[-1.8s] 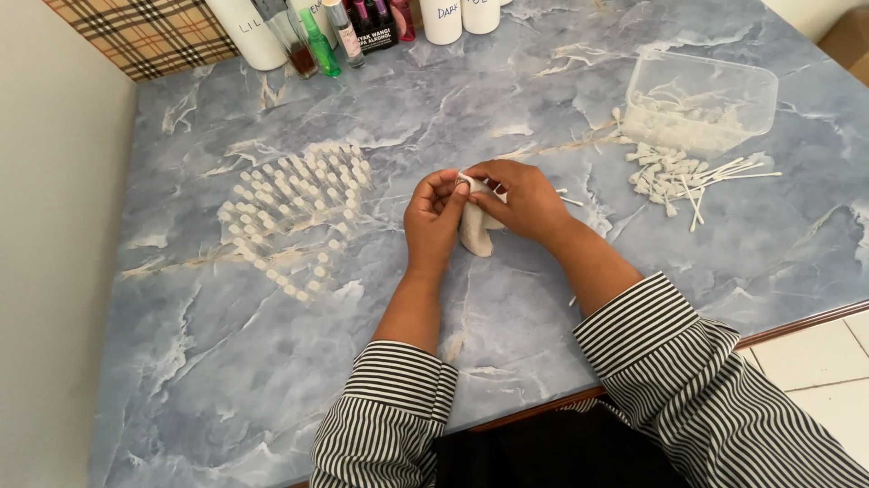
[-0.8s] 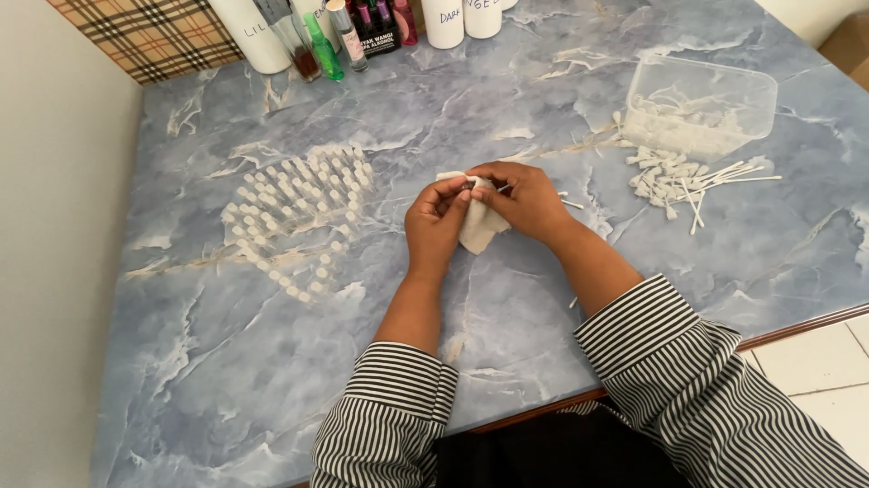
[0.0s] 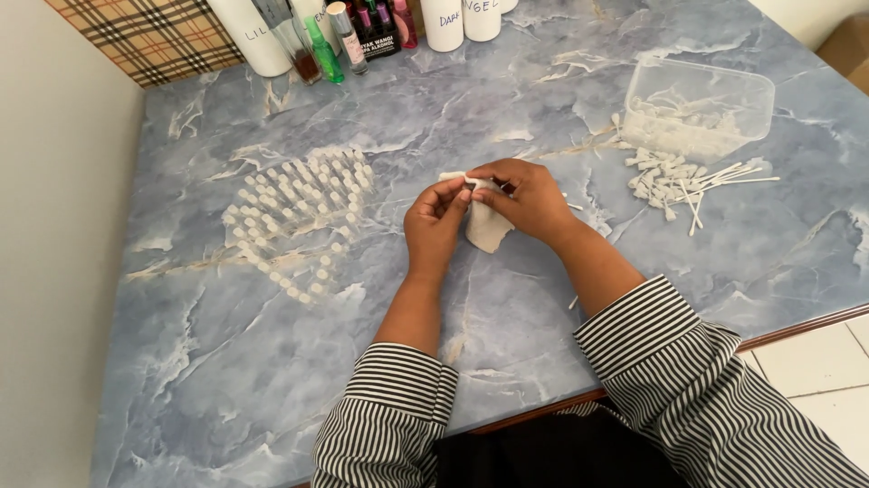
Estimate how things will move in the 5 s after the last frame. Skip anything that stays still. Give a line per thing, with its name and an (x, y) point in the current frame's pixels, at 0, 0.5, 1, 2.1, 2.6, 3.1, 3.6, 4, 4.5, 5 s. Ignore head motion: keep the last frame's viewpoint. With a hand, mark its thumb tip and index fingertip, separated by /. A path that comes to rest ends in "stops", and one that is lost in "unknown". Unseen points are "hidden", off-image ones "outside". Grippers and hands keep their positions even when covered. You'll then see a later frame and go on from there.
small white cloth: (486, 222) (486, 221) (484, 223) (484, 219) (485, 221) (484, 225) (485, 226) (486, 238) (503, 241) (503, 241)
white cotton swab: (560, 195) (560, 195) (560, 195) (560, 195) (560, 195) (560, 195) (560, 195) (560, 195) (542, 199) (526, 202)
small spray pump with thin tube: (463, 187) (464, 187) (456, 187) (459, 187) (459, 188) (458, 193) (461, 189) (443, 189) (454, 189) (465, 192)
left hand: (468, 192)/(461, 178) (470, 192)/(463, 180) (461, 188)/(453, 174) (463, 192)/(455, 178) (465, 193)/(457, 180) (468, 195)/(459, 182) (467, 194)/(459, 181) (449, 188)/(441, 176) (456, 189)/(455, 177) (470, 197)/(469, 180)
right hand: (473, 193)/(470, 173) (471, 194)/(470, 174) (474, 196)/(475, 178) (473, 191)/(473, 176) (476, 195)/(474, 180) (473, 197)/(471, 182) (476, 199)/(475, 183) (474, 223)/(470, 206) (502, 192)/(500, 182) (536, 200)/(531, 198)

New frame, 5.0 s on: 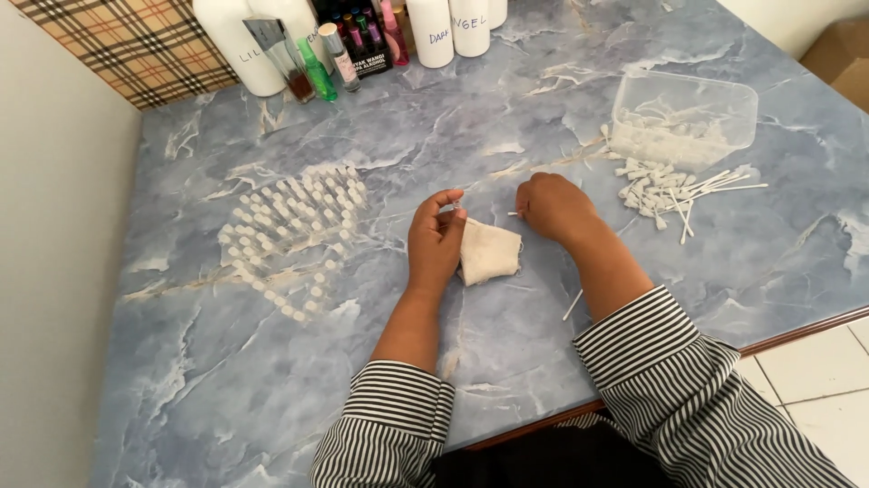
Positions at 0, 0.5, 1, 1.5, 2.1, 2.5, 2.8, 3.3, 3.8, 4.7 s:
white cotton swab: (516, 214) (486, 195) (482, 199) (477, 211) stops
small spray pump with thin tube: (455, 206) (460, 212) stops
left hand: (460, 210)/(459, 194) (469, 214)/(467, 197) (475, 220)/(473, 204) stops
right hand: (526, 211)/(522, 210) (493, 195)/(498, 195) (489, 197)/(497, 199) (484, 210)/(482, 212) (494, 204)/(480, 184) (483, 208)/(487, 204) (488, 214)/(490, 212) stops

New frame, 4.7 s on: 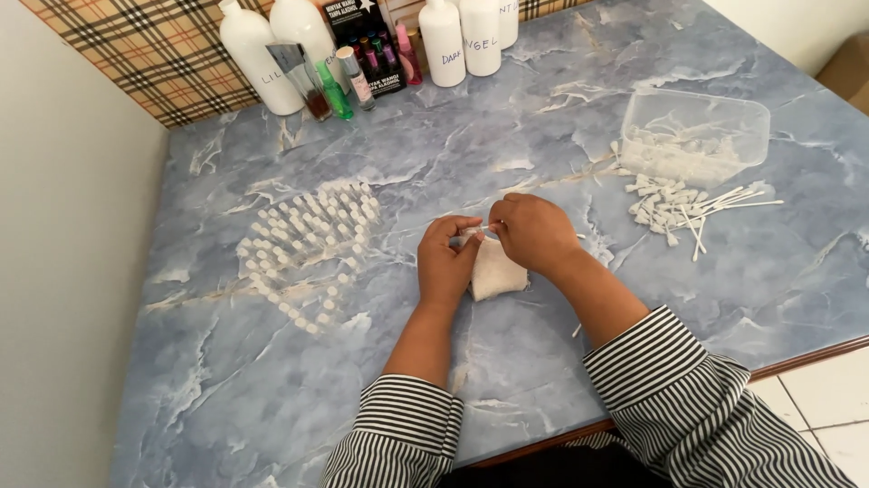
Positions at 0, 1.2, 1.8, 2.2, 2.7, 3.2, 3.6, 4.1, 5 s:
white cotton swab: (486, 226) (486, 229) (488, 216) (499, 222) (482, 237) (486, 246) (489, 253) (493, 261) (493, 261)
small spray pump with thin tube: (472, 230) (472, 231) (461, 224) (460, 223) (467, 223) (478, 229) (480, 231) (570, 192) hidden
left hand: (480, 236)/(479, 221) (478, 236)/(480, 223) (471, 230)/(467, 216) (469, 229)/(464, 215) (475, 228)/(470, 213) (481, 236)/(479, 218) (483, 238)/(477, 213) (492, 227)/(494, 210) (613, 200)/(623, 189)
right hand: (500, 226)/(502, 226) (498, 228)/(500, 229) (501, 212)/(504, 215) (513, 216)/(516, 219) (497, 245)/(489, 242) (495, 261)/(490, 268) (495, 258)/(489, 263) (565, 194)/(561, 187) (636, 190)/(625, 188)

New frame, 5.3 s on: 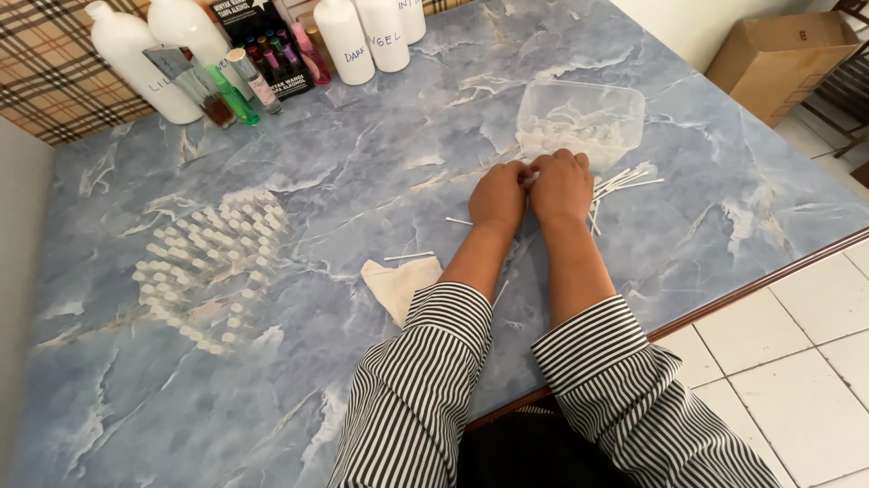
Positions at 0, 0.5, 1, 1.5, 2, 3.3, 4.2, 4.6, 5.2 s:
small white cloth: (402, 285) (402, 285) (402, 285) (389, 303) (377, 290) (398, 303) (414, 306) stops
white cotton swab: (409, 255) (409, 255) (409, 255) hidden hidden hidden (405, 234) (386, 247) (367, 251)
small spray pump with thin tube: (530, 176) (486, 171) (372, 240) (339, 254) (344, 252) (340, 257) (335, 258) (339, 257) (346, 260)
left hand: (522, 181)/(529, 173) (486, 177)/(485, 169) (372, 239)/(374, 227) (338, 255)/(340, 247) (342, 257)/(346, 248) (333, 257)/(340, 246) (337, 256)/(341, 245) (343, 260)/(343, 241) (353, 263)/(353, 246)
right hand: (541, 180)/(533, 174) (492, 179)/(492, 165) (407, 239)/(397, 221) (386, 282)/(376, 261) (373, 255)/(365, 242) (375, 271)/(373, 263) (418, 241)/(415, 227) (398, 243)/(404, 242) (381, 244)/(392, 247)

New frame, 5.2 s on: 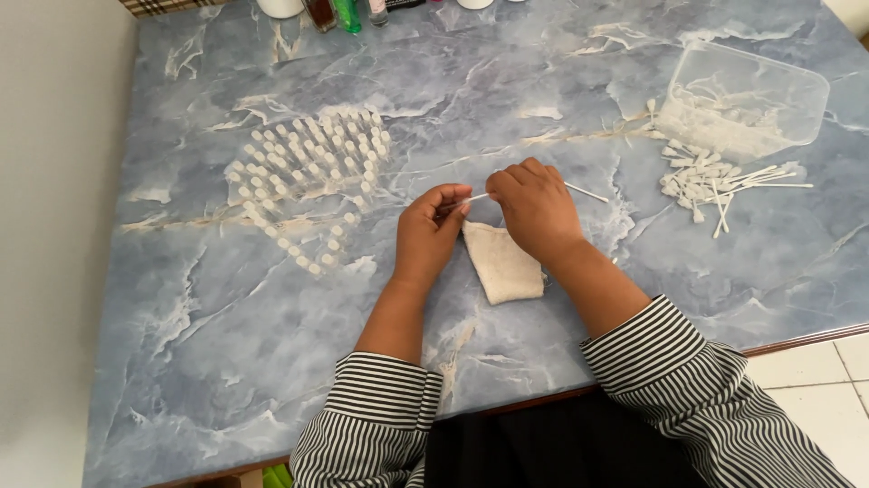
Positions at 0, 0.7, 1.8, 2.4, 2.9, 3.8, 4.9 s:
white cotton swab: (481, 197) (506, 199) (519, 209) stops
small spray pump with thin tube: (460, 202) (463, 201) (501, 165) (503, 175) (506, 165) (510, 160) (508, 151)
left hand: (467, 206)/(470, 189) (469, 205)/(468, 190) (503, 187)/(498, 154) (503, 184)/(505, 170) (509, 178)/(513, 160) (488, 167)/(501, 145) (500, 170)/(494, 156)
right hand: (490, 192)/(499, 197) (517, 198)/(520, 197) (518, 164)/(517, 156) (514, 171)/(513, 168) (512, 165)/(512, 163) (495, 182)/(512, 138) (510, 166)/(515, 131)

